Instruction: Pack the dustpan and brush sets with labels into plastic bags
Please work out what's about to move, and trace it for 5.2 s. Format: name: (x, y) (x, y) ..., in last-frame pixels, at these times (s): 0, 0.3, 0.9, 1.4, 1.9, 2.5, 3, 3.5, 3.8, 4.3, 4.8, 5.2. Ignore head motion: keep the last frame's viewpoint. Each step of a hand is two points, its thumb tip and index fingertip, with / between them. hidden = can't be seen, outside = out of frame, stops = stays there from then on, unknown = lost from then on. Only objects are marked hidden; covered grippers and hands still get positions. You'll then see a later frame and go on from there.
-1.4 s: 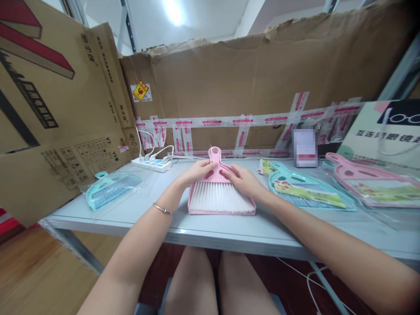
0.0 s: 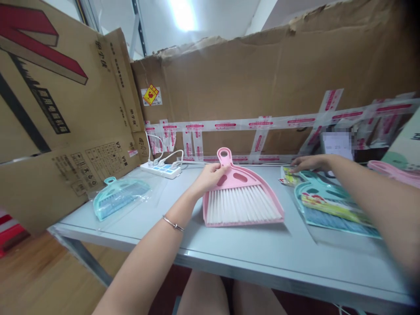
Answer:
pink dustpan: (240, 194) (240, 193) (235, 192) (230, 189) (232, 195) (245, 182) (248, 180) (255, 176) (256, 174) (258, 178) (272, 229) (257, 210)
pink brush with white bristles: (238, 188) (237, 187) (233, 186) (227, 183) (230, 187) (239, 175) (241, 175) (248, 170) (248, 168) (249, 172) (262, 219) (250, 198)
green and yellow paper label: (289, 177) (284, 173) (275, 165) (233, 198) (236, 201) (247, 184) (251, 181) (260, 174) (263, 173) (266, 176) (277, 221) (259, 207)
clear plastic bag: (131, 198) (131, 198) (131, 198) (131, 198) (131, 198) (131, 198) (131, 193) (145, 191) (198, 217) (203, 207) (224, 178) (246, 189)
left hand: (231, 165)/(224, 176) (231, 165)/(224, 176) (227, 165)/(222, 176) (223, 166)/(221, 174) (233, 196)/(231, 179) (239, 178)/(232, 164) (145, 194)/(148, 192) (145, 196)/(150, 198) (153, 212)/(170, 213) (182, 208)/(181, 214) (213, 189)/(212, 196) (236, 200)/(242, 197)

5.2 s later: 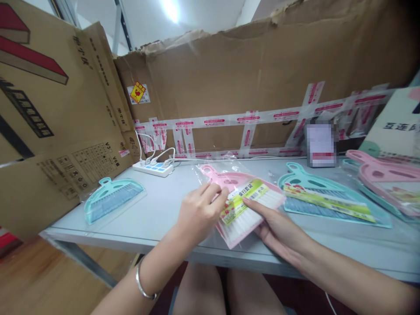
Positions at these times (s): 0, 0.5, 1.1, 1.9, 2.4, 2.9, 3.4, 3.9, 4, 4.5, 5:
pink dustpan: (241, 203) (236, 203) (234, 182) (219, 197) (220, 209) (224, 212) (227, 223) (225, 200) (223, 188) (223, 171) (225, 171)
pink brush with white bristles: (235, 192) (229, 195) (229, 177) (216, 192) (218, 202) (222, 206) (225, 216) (221, 192) (219, 179) (216, 160) (216, 158)
green and yellow paper label: (241, 200) (236, 213) (235, 187) (219, 198) (221, 213) (226, 219) (230, 228) (231, 207) (229, 193) (236, 169) (242, 167)
clear plastic bag: (226, 186) (226, 191) (233, 179) (221, 202) (220, 216) (225, 219) (229, 231) (228, 207) (225, 193) (183, 152) (121, 168)
left hand: (220, 196)/(226, 192) (217, 197)/(220, 195) (204, 175)/(216, 178) (201, 202)/(206, 206) (202, 271)/(203, 216) (201, 234)/(206, 242) (186, 230)/(196, 239) (209, 188)/(204, 192) (206, 177)/(203, 181) (167, 146)/(165, 153) (179, 154)/(180, 155)
right hand: (242, 198)/(242, 189) (237, 207)/(236, 194) (237, 184)/(241, 175) (270, 214)/(262, 217) (255, 265)/(242, 231) (259, 235)/(259, 240) (268, 250)/(269, 258) (260, 217)/(253, 210) (252, 199)/(251, 191) (234, 171)/(248, 167) (238, 168)/(249, 162)

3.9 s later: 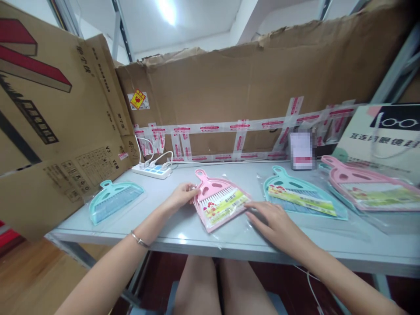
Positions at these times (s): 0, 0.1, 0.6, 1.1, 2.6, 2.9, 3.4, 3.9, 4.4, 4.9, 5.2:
pink dustpan: (220, 200) (218, 189) (218, 173) (220, 174) (185, 170) (186, 172) (193, 169) (189, 162) stops
pink brush with white bristles: (216, 193) (214, 183) (212, 166) (212, 164) (200, 150) (210, 161) (215, 156) stops
green and yellow paper label: (224, 206) (223, 194) (229, 172) (234, 170) (238, 157) stops
clear plastic bag: (222, 206) (219, 194) (183, 158) (127, 173) stops
teal dustpan: (299, 195) (299, 195) (299, 195) (299, 195) (299, 195) (299, 195) (301, 199) (251, 173) (210, 162) (215, 173) (203, 176)
teal brush with blue bristles: (294, 189) (294, 189) (294, 189) (294, 189) (294, 189) (294, 189) (297, 192) (248, 166) (207, 158) (211, 168) (201, 172)
green and yellow paper label: (302, 199) (302, 199) (302, 199) (302, 199) hidden hidden (301, 201) (255, 170) (214, 160) (220, 175) (223, 170)
clear plastic bag: (304, 203) (304, 203) (304, 203) (304, 203) (304, 203) (304, 203) (302, 205) (255, 179) (213, 165) (208, 154) (203, 159)
left hand: (206, 190)/(202, 193) (203, 180)/(201, 183) (168, 152)/(166, 158) (179, 159)/(180, 159) (184, 172)/(178, 168) (180, 187)/(187, 185) (187, 179)/(197, 170) (238, 162)/(235, 166) (197, 158)/(196, 161) (185, 146)/(191, 159) (184, 149)/(189, 158)
right hand: (248, 214)/(243, 208) (242, 199)/(242, 192) (227, 175)/(240, 171) (230, 172)/(241, 166) (213, 172)/(207, 174) (221, 173)/(213, 174) (277, 169)/(285, 174) (233, 145)/(238, 150) (227, 167)/(228, 169) stops

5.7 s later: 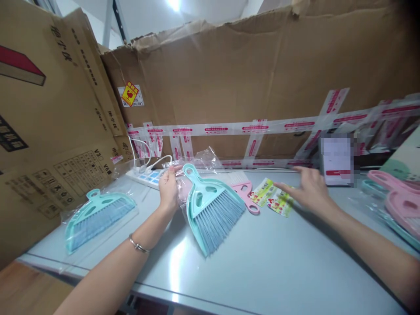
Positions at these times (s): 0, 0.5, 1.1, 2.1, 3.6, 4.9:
teal dustpan: (211, 210) (204, 225) (228, 218) hidden (190, 181) (184, 181)
teal brush with blue bristles: (209, 204) (200, 219) (223, 208) hidden (232, 180) (241, 188)
clear plastic bag: (197, 173) (173, 171) (120, 174) stops
left hand: (174, 163)/(183, 168) (148, 149)/(155, 154) (147, 160)/(136, 151) unknown
right hand: (272, 180)/(281, 172) (221, 188)/(224, 185) (240, 179)/(244, 178) (240, 211)/(229, 208) (239, 213)/(230, 197) unknown

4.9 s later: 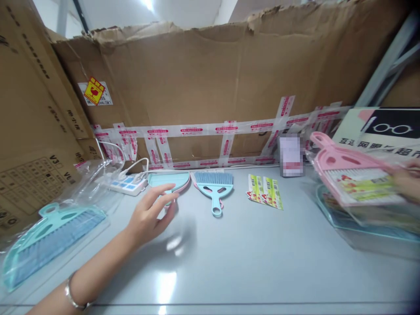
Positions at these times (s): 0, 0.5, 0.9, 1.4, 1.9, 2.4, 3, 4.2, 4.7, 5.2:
pink dustpan: hidden (210, 189) (182, 182) (175, 177) (183, 192) (188, 207) (209, 184) (172, 183) (168, 183) (151, 182)
pink brush with white bristles: hidden (203, 183) (176, 178) (168, 174) (169, 187) (173, 205) (200, 180) (206, 183) (233, 180) (233, 180)
green and yellow paper label: hidden (230, 194) (201, 182) (262, 195) stops
clear plastic bag: hidden (217, 195) (191, 182) (188, 177) (187, 184) (167, 201) (89, 179) (81, 185) stops
left hand: (173, 204)/(182, 199) (205, 178)/(206, 177) (175, 176)/(176, 175) (156, 172)/(161, 170) (155, 167)/(162, 167) (165, 181)/(164, 191) (143, 166)/(138, 153) (172, 189)/(168, 186) (168, 178)/(171, 179) (177, 178)/(182, 178)

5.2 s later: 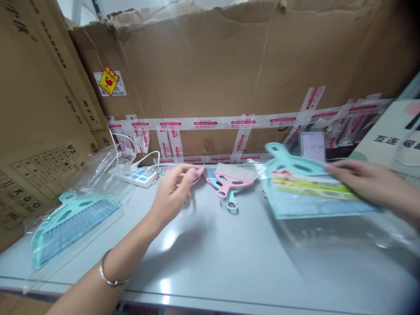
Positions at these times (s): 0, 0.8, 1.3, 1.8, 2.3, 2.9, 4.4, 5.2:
teal dustpan and brush set: hidden (217, 172) (218, 183) (213, 178) (201, 228) (217, 176) (212, 187) hidden
green and yellow paper label: hidden (219, 173) (218, 187) (220, 197) (226, 232) (236, 188) (232, 194) (276, 182)
clear plastic bag: hidden (217, 182) (212, 189) (191, 185) (175, 227) (192, 173) (93, 148) (90, 171)
left hand: (196, 171)/(199, 171) (184, 167)/(184, 175) (181, 166)/(174, 189) (173, 156)/(171, 168) (179, 180)/(179, 184) (167, 185)/(172, 167) (106, 149)/(110, 159) (181, 175)/(182, 162)

